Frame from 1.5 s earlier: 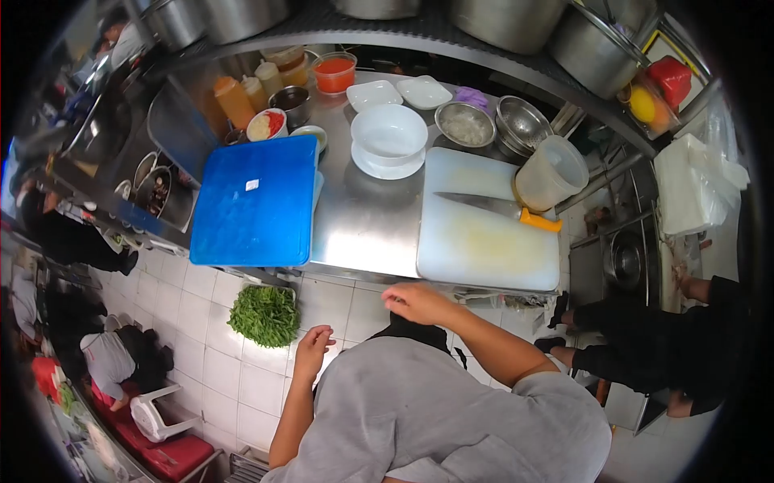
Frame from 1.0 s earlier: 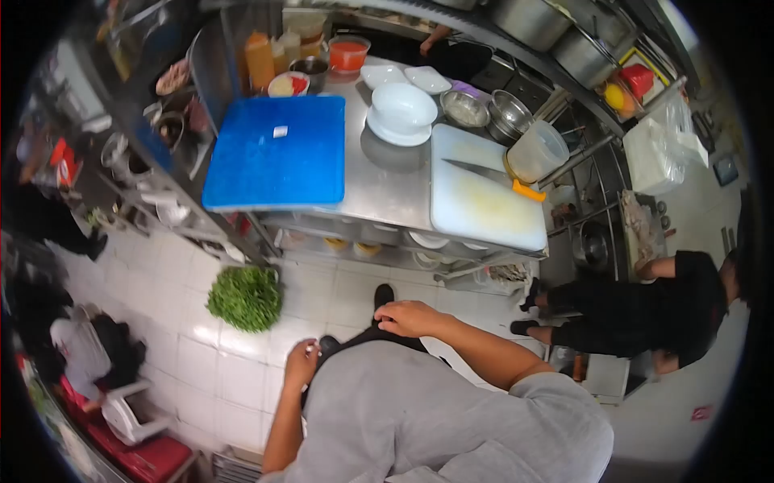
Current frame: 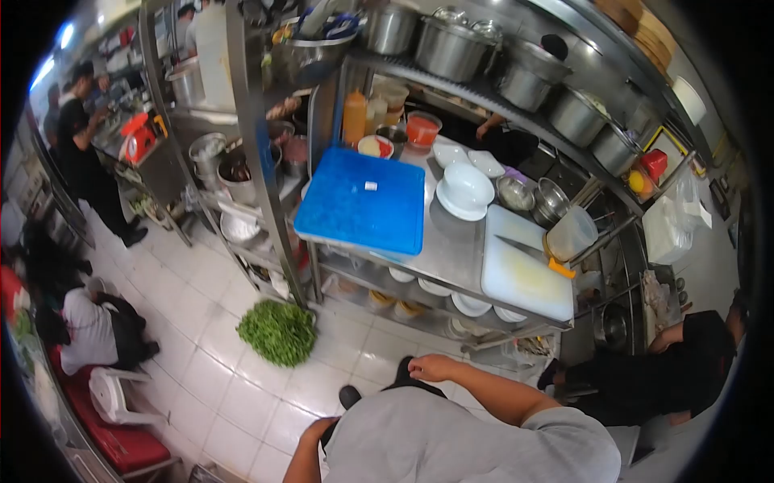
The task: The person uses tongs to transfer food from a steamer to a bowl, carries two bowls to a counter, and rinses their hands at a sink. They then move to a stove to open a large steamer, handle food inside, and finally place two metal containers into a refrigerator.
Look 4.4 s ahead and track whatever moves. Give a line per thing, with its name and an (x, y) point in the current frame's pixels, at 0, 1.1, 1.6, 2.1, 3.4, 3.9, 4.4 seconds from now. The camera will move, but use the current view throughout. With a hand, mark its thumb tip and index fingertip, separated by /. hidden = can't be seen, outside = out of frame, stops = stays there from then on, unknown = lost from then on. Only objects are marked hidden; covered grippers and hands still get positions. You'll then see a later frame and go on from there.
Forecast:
left hand: (338, 417)/(343, 421) (395, 394)/(385, 390) (410, 424)/(399, 427) (469, 430)/(460, 429) (550, 359)/(544, 360) (581, 323)/(576, 327) (589, 262)/(584, 265)
right hand: (413, 375)/(412, 371) (444, 396)/(446, 402) (490, 450)/(489, 455) (495, 471)/(491, 474) (583, 408)/(580, 411) (622, 289)/(619, 290) (614, 281)/(612, 283)

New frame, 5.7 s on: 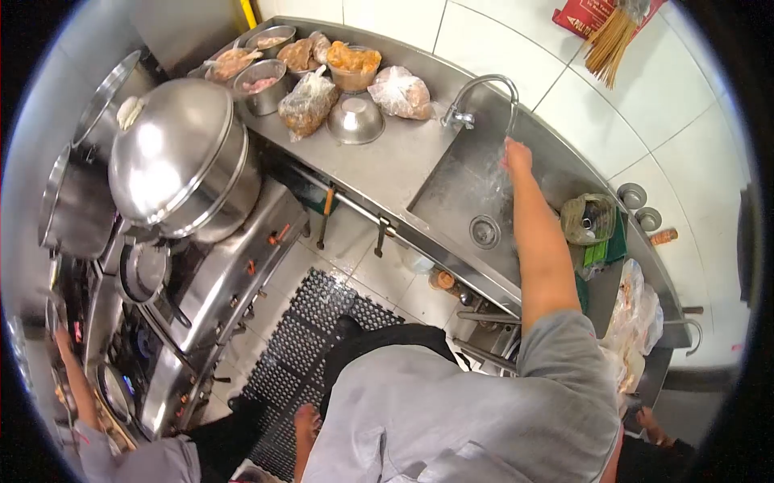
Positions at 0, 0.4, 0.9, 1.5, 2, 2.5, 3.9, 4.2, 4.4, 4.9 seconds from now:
domed steel steamer lid: (172, 147) (172, 147) (172, 147) (172, 147) (170, 144) (168, 154) (128, 70) (82, 114) (62, 140) (43, 188)
metal tongs: (382, 237) (382, 237) (382, 237) (382, 237) (382, 237) (382, 237) (348, 131) (267, 117) (220, 113) (162, 155)
bamboo basket of dumplings: hidden hidden hidden hidden hidden hidden (129, 174) (129, 174) (129, 174) (113, 174)
left hand: (309, 407)/(312, 407) (234, 343)/(239, 344) (264, 338)/(266, 337) (254, 323)/(258, 324) (127, 111)/(122, 107) (135, 111)/(128, 104) (79, 44)/(78, 46) unknown
right hand: (502, 142)/(500, 149) (469, 149)/(469, 151) (461, 129)/(464, 132) (410, 108)/(416, 98) (402, 129)/(400, 122) (384, 215)/(379, 209) (346, 177)/(327, 167) unknown

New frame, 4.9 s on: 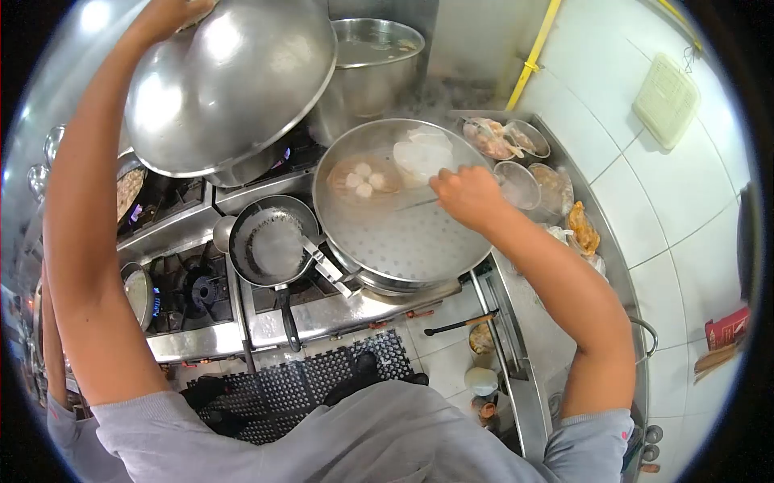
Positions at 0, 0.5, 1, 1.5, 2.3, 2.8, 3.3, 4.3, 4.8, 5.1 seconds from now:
domed steel steamer lid: (230, 82) (232, 84) (330, 84) (440, 173) (416, 194) (412, 186) stops
metal tongs: (417, 203) (442, 227) (554, 244) (500, 384) (495, 415) (488, 403) hidden hidden (465, 331) (465, 331)
bamboo basket of dumplings: (363, 181) (402, 217) (473, 231) hidden hidden hidden hidden hidden hidden hidden
left hand: outside (210, 4)/outside outside (483, 92)/(472, 59) (443, 137)/(441, 108) (428, 130)/(434, 105) (450, 362)/(458, 352) (349, 391)/(346, 391) (356, 403)/(351, 406) (375, 403)/(369, 406)
right hand: (448, 197)/(447, 191) (474, 215)/(476, 210) (595, 273)/(606, 247) (520, 414)/(512, 419) (504, 432)/(496, 439) (505, 410)/(488, 417) (574, 398)/(568, 390) (538, 406)/(542, 403) (533, 406)/(538, 406) (546, 406)/(550, 405)

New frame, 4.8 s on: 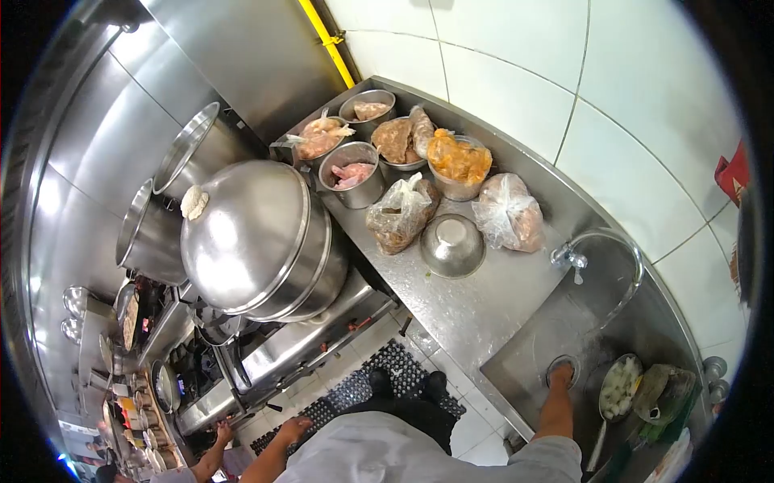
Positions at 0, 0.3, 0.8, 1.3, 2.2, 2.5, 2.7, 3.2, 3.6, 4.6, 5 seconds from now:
steel pot partly filled with bagged meat: (368, 111) (368, 111) (368, 111) (368, 111) (368, 111) (368, 111) (368, 111) (365, 112) (362, 108) (376, 86) (430, 291)
left hand: (307, 422)/(309, 425) (314, 418)/(316, 423) (334, 395)/(334, 392) (325, 421)/(328, 418) (313, 410)/(312, 408) (307, 389)/(307, 390) (303, 382)/(304, 384) (300, 381)/(303, 385) (302, 386)/(305, 390) (318, 315)/(334, 300) (338, 315)/(371, 315)
right hand: (555, 371)/(562, 368) (555, 374)/(563, 370) (570, 294)/(573, 285) (588, 240)/(584, 236) (365, 122)/(366, 115) (372, 116)/(369, 103) (371, 120)/(373, 107) (394, 115)/(394, 108) (376, 113)/(381, 104) (414, 69)/(424, 61) (437, 331)/(454, 313)

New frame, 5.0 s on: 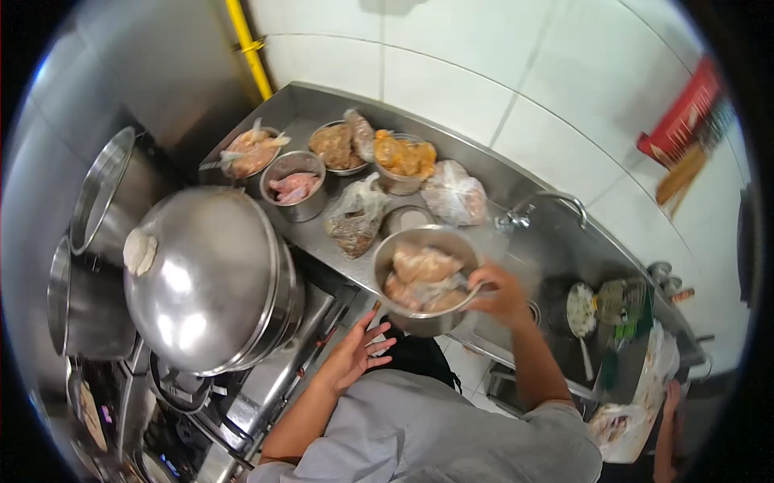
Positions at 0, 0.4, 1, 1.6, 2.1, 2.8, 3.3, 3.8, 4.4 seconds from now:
steel pot partly filled with bagged meat: (426, 278) (365, 310) (358, 324) (358, 323) (389, 308) (439, 282) (426, 302) stops
steel pot heaped with bagged chicken: (253, 155) (253, 155) (254, 155) (259, 141) (301, 73) (507, 284) (481, 290) (479, 294) (478, 296)
steel pot of pink chicken wings: (294, 186) (294, 186) (294, 186) (294, 186) (294, 186) (294, 186) (294, 186) (287, 180) (291, 125)
left hand: (355, 329)/(377, 319) (341, 344)/(357, 329) (337, 345)/(343, 342) (337, 341)/(344, 338) (362, 328)/(354, 313) (432, 320)/(412, 302) (353, 252)/(339, 242) (294, 186)/(275, 202) (293, 138)/(291, 139)
right hand: (460, 306)/(471, 286) (406, 306)/(396, 279) (281, 155)/(276, 144) (269, 147)/(274, 132) (326, 84)/(342, 71) (533, 318)/(551, 313) (493, 325)/(508, 316) (483, 340)/(504, 333) (478, 343)/(501, 332)

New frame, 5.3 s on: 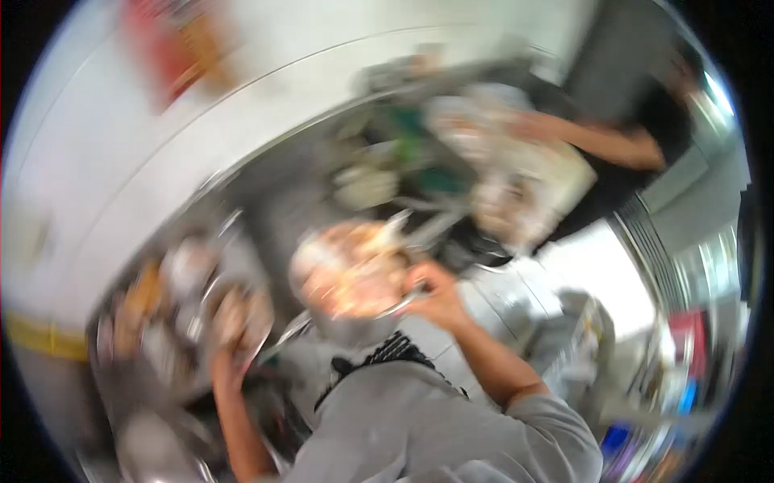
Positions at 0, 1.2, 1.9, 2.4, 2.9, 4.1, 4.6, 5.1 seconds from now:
steel pot partly filled with bagged meat: (237, 320) (577, 286) (643, 282) (636, 282) (639, 280) (647, 298) (644, 289) (647, 272)
steel pot heaped with bagged chicken: (356, 280) (609, 359) (666, 319) (674, 355) (673, 366) stops
left hand: (237, 333)/(241, 324) (614, 275)/(616, 270) (666, 258)/(668, 260) (663, 257)/(664, 260) (669, 253)/(669, 259) (699, 169)/(699, 168) (704, 151)/(701, 148) (699, 147)/(698, 144)
right hand: (394, 309)/(409, 288) (615, 365)/(618, 373) (674, 318)/(675, 322) (677, 340)/(679, 344) (676, 296)/(681, 305) (670, 273)/(671, 281) (669, 263)/(668, 270) (671, 254)/(672, 262)

